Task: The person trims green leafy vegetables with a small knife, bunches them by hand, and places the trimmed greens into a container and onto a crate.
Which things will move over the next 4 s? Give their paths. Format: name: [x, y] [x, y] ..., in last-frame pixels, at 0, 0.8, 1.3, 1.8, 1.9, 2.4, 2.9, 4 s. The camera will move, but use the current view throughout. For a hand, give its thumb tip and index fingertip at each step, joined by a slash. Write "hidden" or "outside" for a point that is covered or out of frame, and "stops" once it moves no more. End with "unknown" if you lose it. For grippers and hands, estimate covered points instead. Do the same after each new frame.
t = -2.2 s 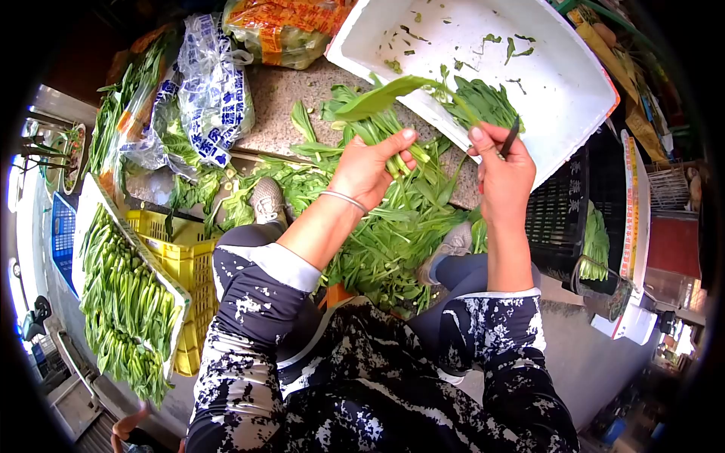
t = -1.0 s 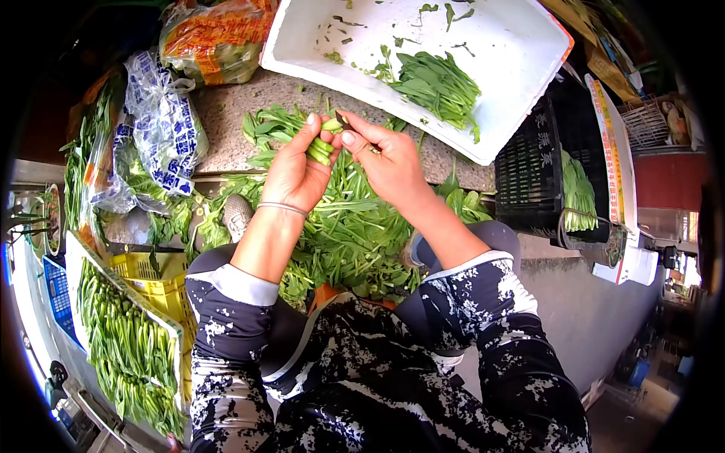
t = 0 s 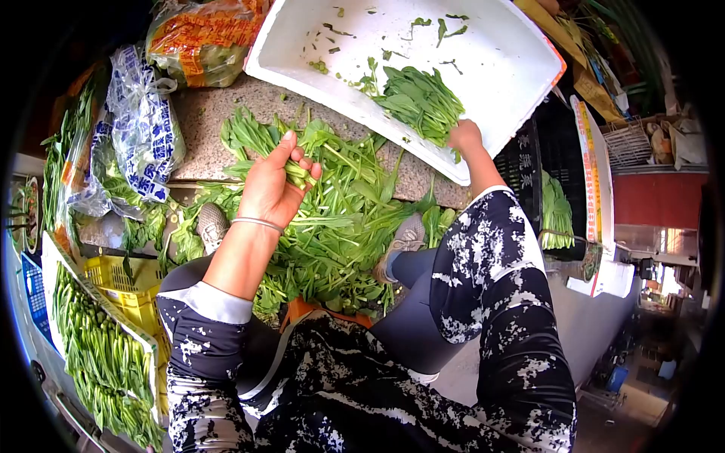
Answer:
small knife with orange handle: [407, 129] [456, 120] hidden hidden hidden hidden hidden hidden
bunch of leafy greens: [264, 145] [282, 140] [281, 136] [289, 135] [289, 138] hidden hidden [282, 136]
left hand: [291, 133]/[295, 143] [312, 136]/[319, 139] [307, 133]/[313, 137] [316, 134]/[322, 138] [315, 135]/[321, 139] unknown
right hand: [453, 134]/[455, 129] [433, 116]/[432, 119] [423, 135]/[430, 139] [442, 132]/[445, 136] [444, 123]/[447, 127] [447, 122]/[453, 119] [432, 127]/[450, 113] [436, 124]/[448, 116]

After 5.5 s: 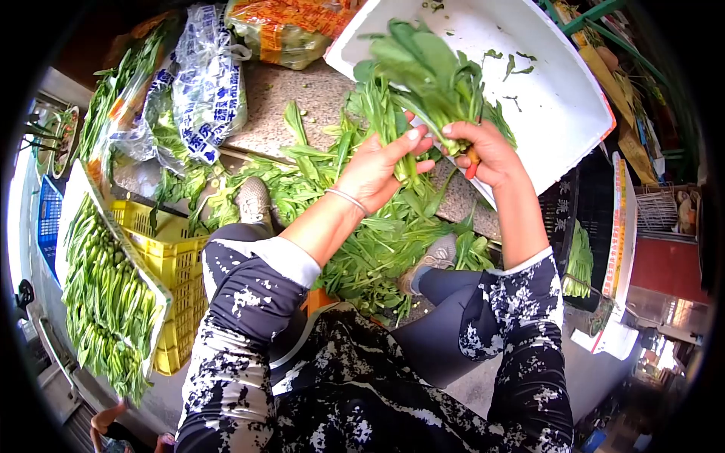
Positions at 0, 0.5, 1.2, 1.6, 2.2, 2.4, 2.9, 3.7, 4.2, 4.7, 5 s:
small knife with orange handle: [472, 162] [461, 156] [444, 146] [452, 147] [448, 145] [439, 144] [449, 143] [455, 142] [455, 147] [444, 147] [449, 147]
bunch of leafy greens: [383, 116] [387, 104] [382, 115] [384, 112] [384, 109] [382, 109] [388, 111] [385, 111] [379, 112] [365, 109] [361, 113]
thin stalk with narrow leaf: hidden hidden hidden hidden hidden hidden hidden hidden hidden [411, 135] [455, 108]
left hand: [415, 130]/[418, 120] [402, 130]/[411, 131] [378, 127]/[399, 129] [382, 129]/[400, 129] [382, 139]/[399, 136] [369, 139]/[399, 132] [363, 140]/[400, 127] [361, 138]/[401, 127] [373, 140]/[411, 128] [374, 134]/[400, 126] [370, 133]/[396, 127]
right hand: [447, 127]/[446, 125] [395, 177]/[411, 153] [415, 151]/[422, 143] [415, 154]/[426, 138] [415, 149]/[421, 139] [409, 155]/[420, 143] [425, 147]/[429, 139] [423, 145]/[425, 141] [423, 150]/[423, 144] [413, 156]/[418, 150] [412, 158]/[425, 161]

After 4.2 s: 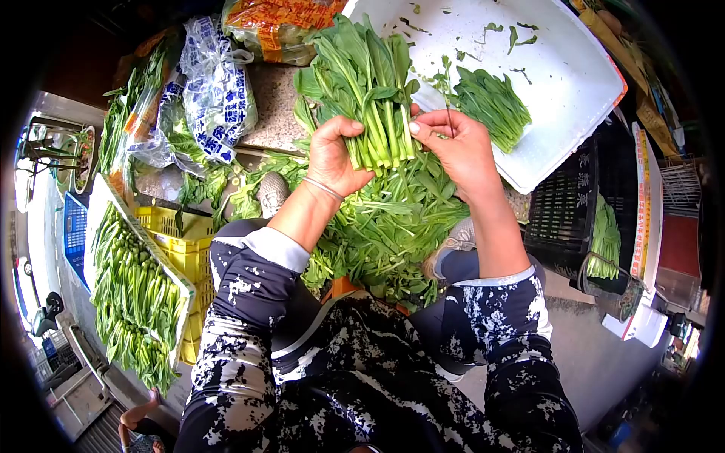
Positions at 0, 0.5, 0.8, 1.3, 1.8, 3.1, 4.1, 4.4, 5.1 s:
small knife with orange handle: [449, 119] [438, 121] [444, 120] [450, 122] [416, 127] [430, 124] [421, 126] [429, 127] [417, 131]
bunch of leafy greens: [365, 93] [351, 93] [349, 97] [349, 95] [362, 89] [363, 95] [373, 96] stops
thin stalk with narrow leaf: hidden [402, 112] [444, 80] [415, 90] hidden hidden hidden hidden hidden
left hand: [358, 120]/[399, 105] [361, 115]/[390, 105] [358, 115]/[388, 107] [352, 115]/[387, 104] [361, 100]/[391, 99] [382, 127]/[387, 128] [391, 125]/[403, 128] [379, 134]/[390, 131] [355, 140]/[394, 128]
right hand: [414, 125]/[416, 120] [406, 132]/[412, 126] [407, 135]/[421, 137] [434, 135]/[450, 126] [380, 137]/[402, 135] [394, 137]/[397, 133] [390, 141]/[405, 137] [395, 143]/[405, 132] [385, 158]/[394, 139]

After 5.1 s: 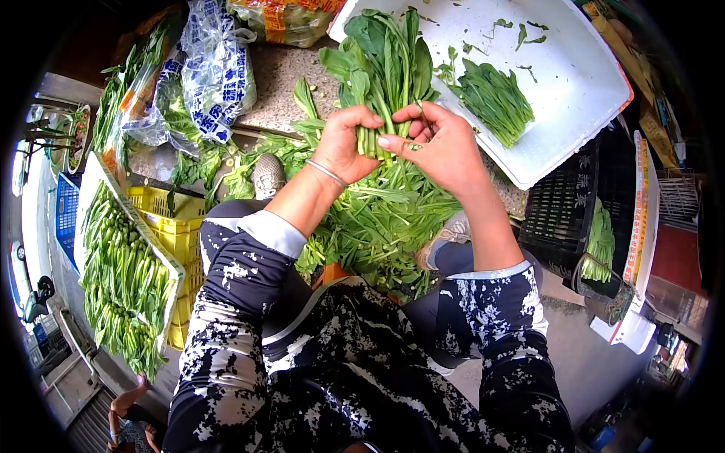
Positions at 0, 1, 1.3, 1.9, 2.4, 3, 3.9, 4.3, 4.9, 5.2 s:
small knife with orange handle: [424, 117] [425, 114] [425, 111] [444, 107] [448, 108] [450, 120] [375, 248] [376, 196] [468, 185] [500, 183]
bunch of leafy greens: [385, 82] [390, 91] [394, 93] [406, 104] [402, 105] [381, 92] [370, 82] [381, 87] [428, 164] [422, 225]
left hand: [361, 119]/[402, 111] [384, 135]/[382, 135] [382, 133]/[389, 131] [394, 146]/[402, 141] [401, 128]/[415, 130] [377, 99]/[399, 108] [378, 85]/[407, 81] [398, 112]/[427, 107] [382, 140]/[406, 113] [400, 181]/[436, 171]
right hand: [390, 141]/[400, 123] [395, 114]/[404, 126] [394, 121]/[404, 119] [407, 108]/[416, 108] [414, 98]/[418, 101] [411, 124]/[412, 116] [377, 265]/[386, 257] [370, 221]/[373, 209] [498, 149]/[498, 151] [485, 118]/[472, 132]

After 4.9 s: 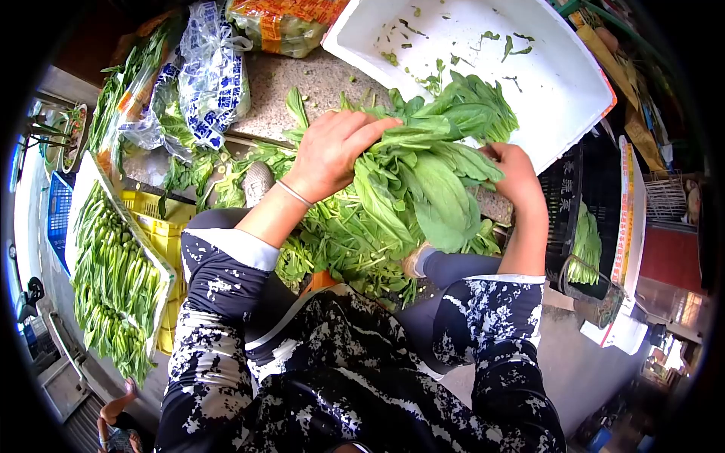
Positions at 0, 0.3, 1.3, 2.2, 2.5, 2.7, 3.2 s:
small knife with orange handle: [452, 189] [484, 186] [462, 155] [443, 139] [433, 164] [433, 171] [430, 188]
bunch of leafy greens: [413, 168] [409, 226] [424, 151] [383, 146] [383, 150] [379, 155] [378, 175]
left hand: [371, 145]/[393, 120] [387, 184]/[421, 174] [408, 150]/[406, 138] [403, 173]/[402, 145] [397, 178]/[400, 149] [392, 187]/[397, 160] [383, 210]/[389, 188]
right hand: [482, 155]/[482, 157] [469, 124]/[457, 139] [420, 167]/[425, 151] [444, 150]/[441, 129] [422, 173]/[420, 133] [421, 179]/[418, 138] [418, 200]/[404, 160]

